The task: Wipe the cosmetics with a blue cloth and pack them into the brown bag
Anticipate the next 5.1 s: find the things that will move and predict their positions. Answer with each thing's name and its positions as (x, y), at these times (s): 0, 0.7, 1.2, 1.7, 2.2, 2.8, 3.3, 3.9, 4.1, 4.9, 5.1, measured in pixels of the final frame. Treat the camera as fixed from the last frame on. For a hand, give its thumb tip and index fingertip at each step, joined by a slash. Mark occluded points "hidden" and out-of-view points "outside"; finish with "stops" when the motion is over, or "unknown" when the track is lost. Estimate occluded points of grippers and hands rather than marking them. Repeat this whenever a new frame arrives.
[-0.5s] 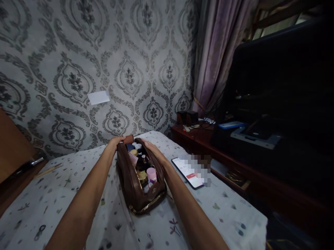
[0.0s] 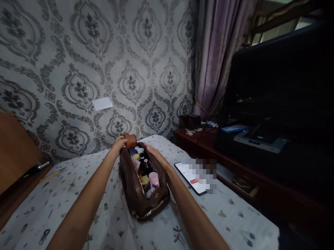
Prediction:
brown leather cosmetics bag: (144, 181) (143, 180) (143, 180) (143, 178) (142, 179) (142, 179) (142, 178) (143, 179) (143, 180) (137, 181) (137, 181)
left hand: (127, 135)/(127, 135) (131, 140)/(128, 134) (133, 138)/(133, 135) unknown
right hand: (146, 147)/(141, 143) (145, 147)/(141, 143) (146, 148)/(142, 144) (143, 153)/(141, 141) (147, 156)/(143, 146) (147, 159)/(143, 149) (148, 162)/(145, 151) (154, 157)/(147, 151) (150, 161)/(146, 152) (141, 176)/(145, 158) (140, 176)/(145, 159)

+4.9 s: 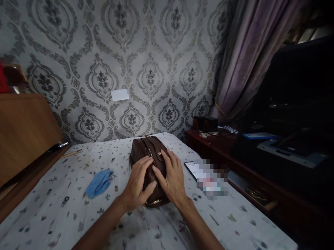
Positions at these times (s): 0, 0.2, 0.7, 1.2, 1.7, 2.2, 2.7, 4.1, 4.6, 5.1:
left hand: (154, 180)/(154, 160) (144, 159)/(146, 149) (143, 148)/(148, 146) (145, 144)/(148, 145) (145, 143)/(149, 144) (143, 141)/(146, 143) (160, 137)/(161, 143) unknown
right hand: (155, 166)/(160, 151) (154, 166)/(160, 151) (154, 166)/(160, 152) (154, 166)/(160, 152) (154, 166)/(161, 152) (154, 166)/(160, 152) (153, 166)/(159, 153) (148, 170)/(159, 152) stops

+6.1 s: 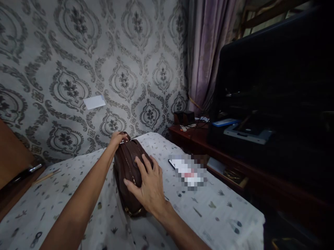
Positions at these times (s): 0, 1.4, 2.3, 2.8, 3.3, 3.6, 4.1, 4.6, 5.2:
right hand: (126, 179)/(135, 158) (127, 176)/(136, 159) (133, 172)/(136, 157) (132, 174)/(136, 158) (131, 174)/(136, 158) (133, 173)/(134, 158) (132, 173)/(131, 165) (132, 173)/(131, 162) (131, 175)/(137, 155)

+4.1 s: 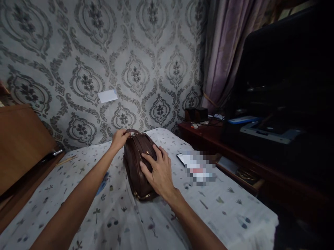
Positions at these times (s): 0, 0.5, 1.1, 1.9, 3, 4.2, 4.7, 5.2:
left hand: (131, 133)/(131, 137) (142, 133)/(143, 132) (146, 130)/(142, 135) (147, 133)/(143, 137) (131, 136)/(132, 139) (146, 139)/(147, 141) (146, 139)/(146, 142) (135, 139)/(134, 145)
right hand: (142, 162)/(142, 155) (143, 162)/(142, 152) (141, 163)/(148, 146) (139, 154)/(147, 146) (144, 158)/(148, 144) stops

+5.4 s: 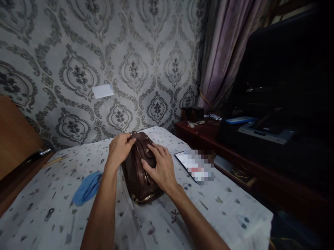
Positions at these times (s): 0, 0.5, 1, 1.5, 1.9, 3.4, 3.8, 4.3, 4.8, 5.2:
left hand: (134, 139)/(133, 146) (137, 140)/(136, 145) (150, 137)/(150, 139) (148, 134)/(149, 138) (140, 141)/(138, 138) (141, 146)/(141, 144) (152, 141)/(153, 138) (153, 138)/(151, 143) (155, 140)/(152, 144) (158, 162)/(157, 146)
right hand: (144, 159)/(146, 146) (144, 158)/(149, 145) (152, 161)/(152, 152) (150, 162)/(149, 153) (147, 163)/(151, 151) (145, 165)/(151, 151) (154, 161)/(156, 150) (154, 161)/(161, 148) (164, 154)/(163, 150) (165, 152)/(160, 152)

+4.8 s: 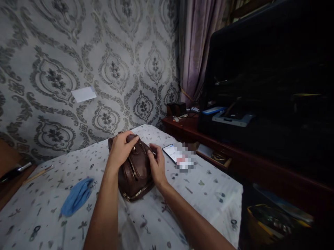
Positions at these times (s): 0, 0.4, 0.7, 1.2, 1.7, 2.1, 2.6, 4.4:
left hand: (139, 137)/(137, 141) (144, 157)/(142, 143) (142, 161)/(140, 143) (141, 160)/(139, 144) (140, 144)/(139, 145) (141, 155)/(142, 148) (123, 145)/(120, 153) (146, 145)/(143, 151)
right hand: (149, 150)/(149, 146) (150, 148)/(146, 148) (150, 147)/(145, 148) (150, 147)/(146, 147) (144, 167)/(152, 150) (145, 166)/(152, 150) (139, 171)/(153, 150) unknown

